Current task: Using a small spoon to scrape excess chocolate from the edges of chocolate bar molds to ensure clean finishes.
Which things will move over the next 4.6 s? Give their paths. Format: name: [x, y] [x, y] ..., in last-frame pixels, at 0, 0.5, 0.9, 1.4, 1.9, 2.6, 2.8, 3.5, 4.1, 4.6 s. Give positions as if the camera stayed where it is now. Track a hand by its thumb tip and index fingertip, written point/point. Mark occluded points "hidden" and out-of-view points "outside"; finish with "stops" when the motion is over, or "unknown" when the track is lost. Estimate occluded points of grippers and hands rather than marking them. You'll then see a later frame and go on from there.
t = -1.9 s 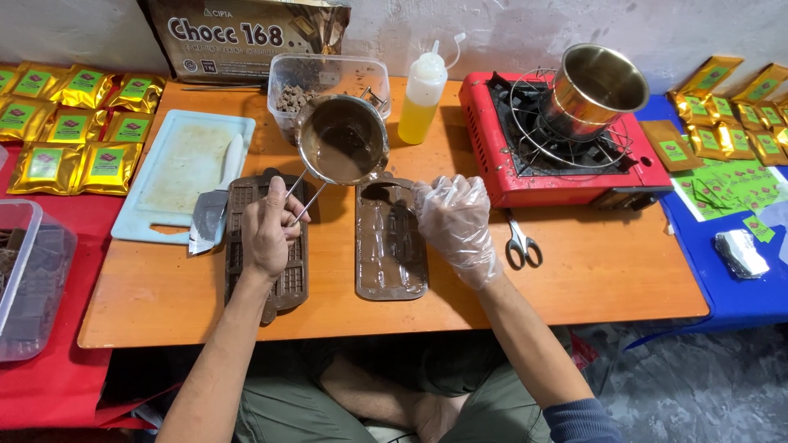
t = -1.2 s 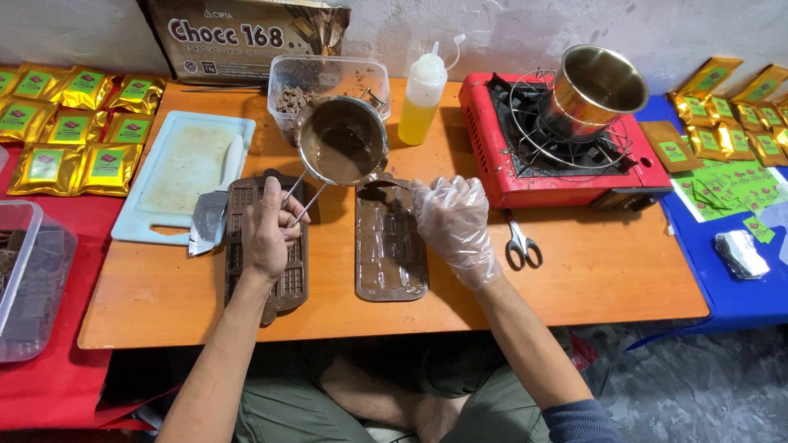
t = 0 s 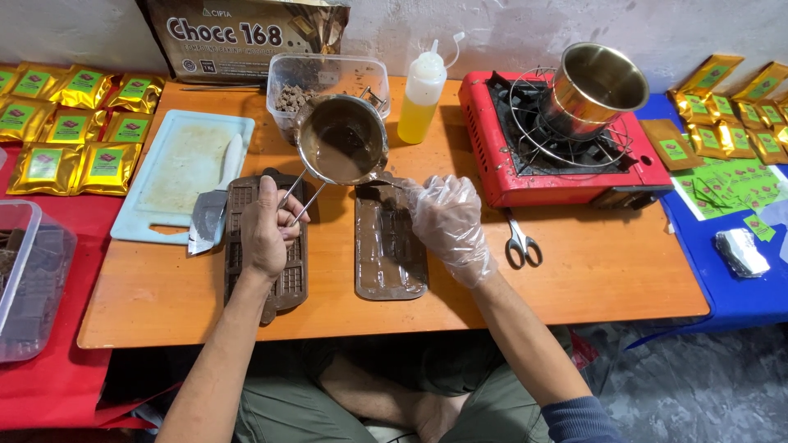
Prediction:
small chocolate-coated metal spoon: [382, 183] [380, 196] [379, 198] [386, 193] [397, 186] [387, 195] [390, 186] [416, 177] [420, 181] [379, 175]
right hand: [420, 180]/[432, 199] [407, 194]/[426, 204] [407, 197]/[427, 204] [413, 195]/[434, 208] [423, 188]/[446, 200] [418, 193]/[436, 203] [418, 194]/[440, 209] [438, 193]/[446, 204] [455, 187]/[459, 196] [417, 194]/[408, 186]

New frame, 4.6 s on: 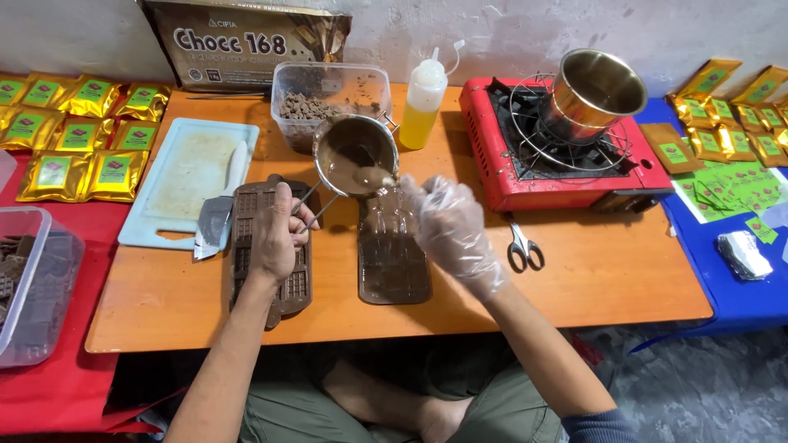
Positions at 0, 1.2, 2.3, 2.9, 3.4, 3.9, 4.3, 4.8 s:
small chocolate-coated metal spoon: [383, 180] [384, 174] [425, 186] [414, 186] [417, 197] [418, 206] [417, 213] [419, 225]
right hand: [420, 199]/[411, 191] [408, 185]/[408, 183] [453, 197]/[464, 197] [446, 187]/[452, 195] [444, 195]/[458, 206] [446, 206]/[459, 213] [449, 214]/[460, 221] [452, 228]/[463, 239]

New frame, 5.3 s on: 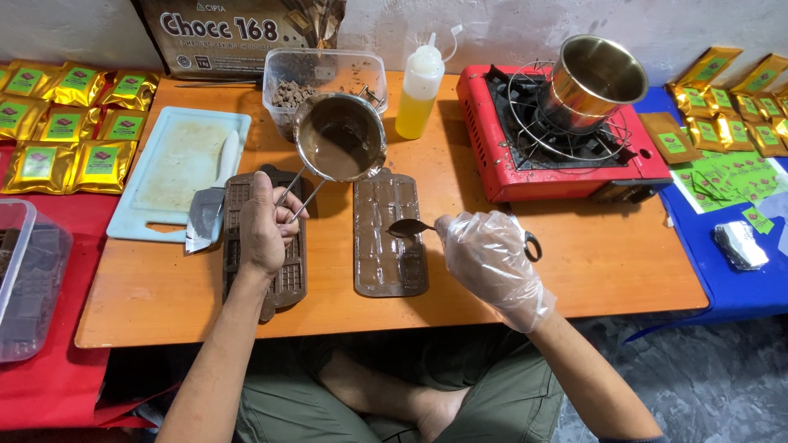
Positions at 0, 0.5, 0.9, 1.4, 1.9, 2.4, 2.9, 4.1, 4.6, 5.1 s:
small chocolate-coated metal spoon: [416, 226] [417, 241] [418, 249] [418, 262] [419, 270] [421, 254] [402, 171] [417, 190] [424, 285] [421, 287]
right hand: [449, 230]/[459, 243] [452, 246]/[467, 255] [455, 255]/[470, 264] [462, 275]/[474, 284] [459, 278]/[474, 282] [445, 251]/[449, 249] [429, 182]/[438, 180] [444, 197]/[454, 204] [449, 277]/[441, 275] [447, 279]/[441, 276]

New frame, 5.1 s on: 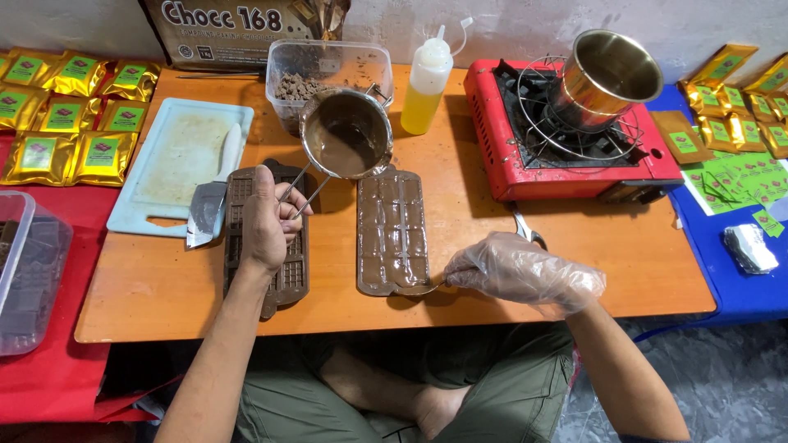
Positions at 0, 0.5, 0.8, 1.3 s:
small chocolate-coated metal spoon: [425, 287] [421, 270] [421, 262] [418, 248]
right hand: [451, 279]/[445, 276] [446, 265]/[446, 267] [445, 260]/[447, 261] [443, 248]/[444, 247]

